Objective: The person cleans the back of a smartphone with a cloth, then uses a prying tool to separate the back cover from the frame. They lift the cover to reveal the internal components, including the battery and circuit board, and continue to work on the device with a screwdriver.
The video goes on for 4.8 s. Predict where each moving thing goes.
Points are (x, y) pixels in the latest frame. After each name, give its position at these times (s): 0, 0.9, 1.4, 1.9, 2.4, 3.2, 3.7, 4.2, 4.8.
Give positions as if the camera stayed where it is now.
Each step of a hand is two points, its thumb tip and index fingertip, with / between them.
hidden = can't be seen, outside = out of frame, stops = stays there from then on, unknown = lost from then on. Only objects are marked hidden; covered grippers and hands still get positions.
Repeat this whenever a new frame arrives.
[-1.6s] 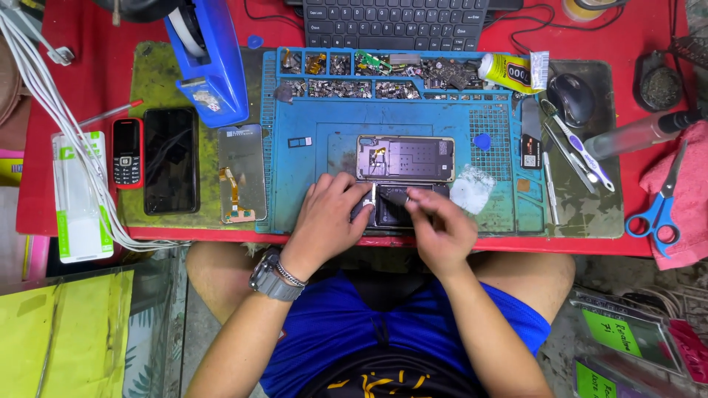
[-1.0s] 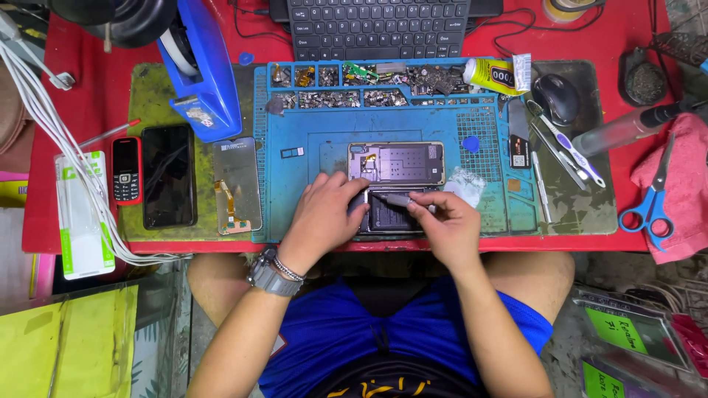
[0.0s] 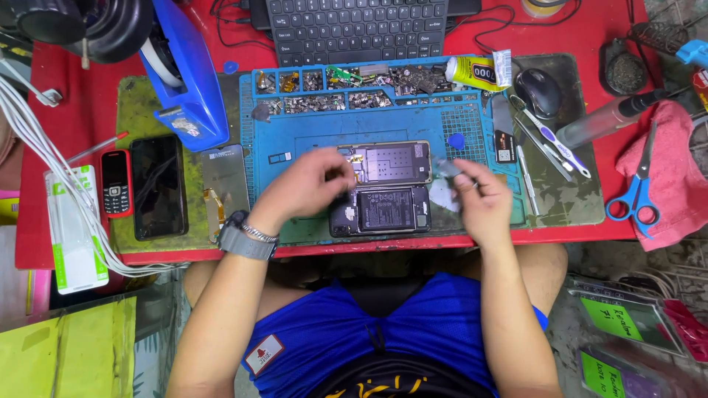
grey precision screwdriver: (451, 169) (458, 164) (459, 164) (464, 159) (445, 166) (398, 206) (383, 208) stops
opened dark smartphone body with battery: (379, 211) (379, 211) (379, 211) (381, 210) (382, 196) stops
gold-edged phone cover with flex cable: (384, 164) (383, 163) (372, 130) stops
left hand: (350, 184)/(349, 184) (339, 143)/(335, 150) (329, 110)/(325, 112) (346, 242)/(342, 189) (351, 226)/(347, 190) (351, 200)/(352, 188) stops
right hand: (459, 178)/(453, 165) (467, 174)/(467, 157) (467, 173)/(468, 157) (476, 161)/(496, 144) (455, 165)/(467, 143) (385, 211)/(417, 212) (371, 211)/(397, 231) (381, 221)/(396, 233) (384, 221)/(401, 238)

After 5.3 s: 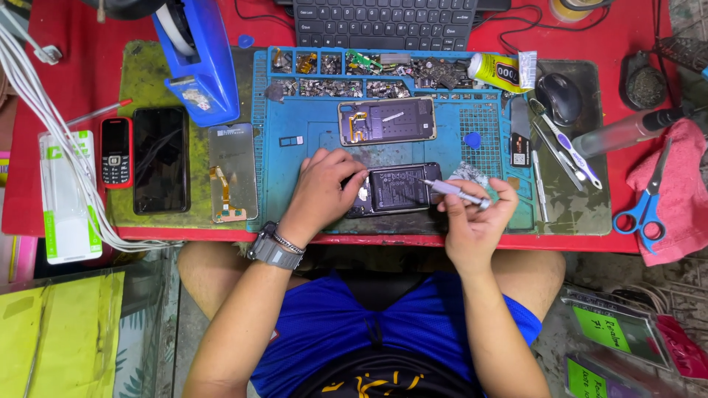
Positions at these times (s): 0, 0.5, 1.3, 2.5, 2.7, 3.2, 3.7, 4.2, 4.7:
grey precision screwdriver: (456, 192) (401, 193) (363, 190) (385, 194) (393, 191) (387, 193) (389, 193) (392, 192) (395, 190)
left hand: (365, 176)/(365, 175) (345, 220)/(346, 177) (343, 219)/(343, 183) (365, 222)/(363, 206) (368, 218)/(365, 210) (365, 218)/(366, 208) (364, 219)/(364, 208) (182, 189)/(131, 166) (209, 202)/(144, 162)
right hand: (450, 194)/(491, 182) (396, 202)/(409, 171) (369, 209)/(349, 206) (381, 203)/(381, 180) (387, 200)/(392, 172) (381, 203)/(387, 174) (381, 203)/(386, 175) (385, 204)/(392, 176) (395, 203)/(399, 176)

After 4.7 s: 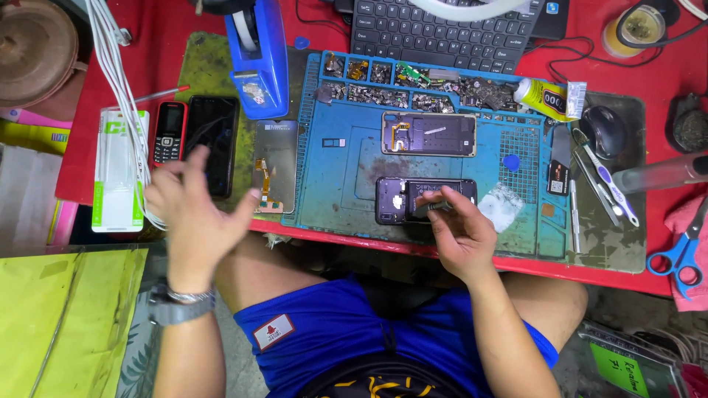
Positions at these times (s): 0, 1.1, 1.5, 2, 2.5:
grey precision screwdriver: (436, 203) (437, 206) (443, 206) (498, 200) (417, 204)
left hand: (256, 193)/(203, 149) (404, 231)/(405, 215) (408, 224)/(407, 221) (436, 154)/(441, 153) (384, 240)/(392, 220)
right hand: (434, 216)/(443, 190) (428, 215)/(443, 188) (434, 216)/(452, 188) (501, 206)/(532, 184) (411, 215)/(426, 188)

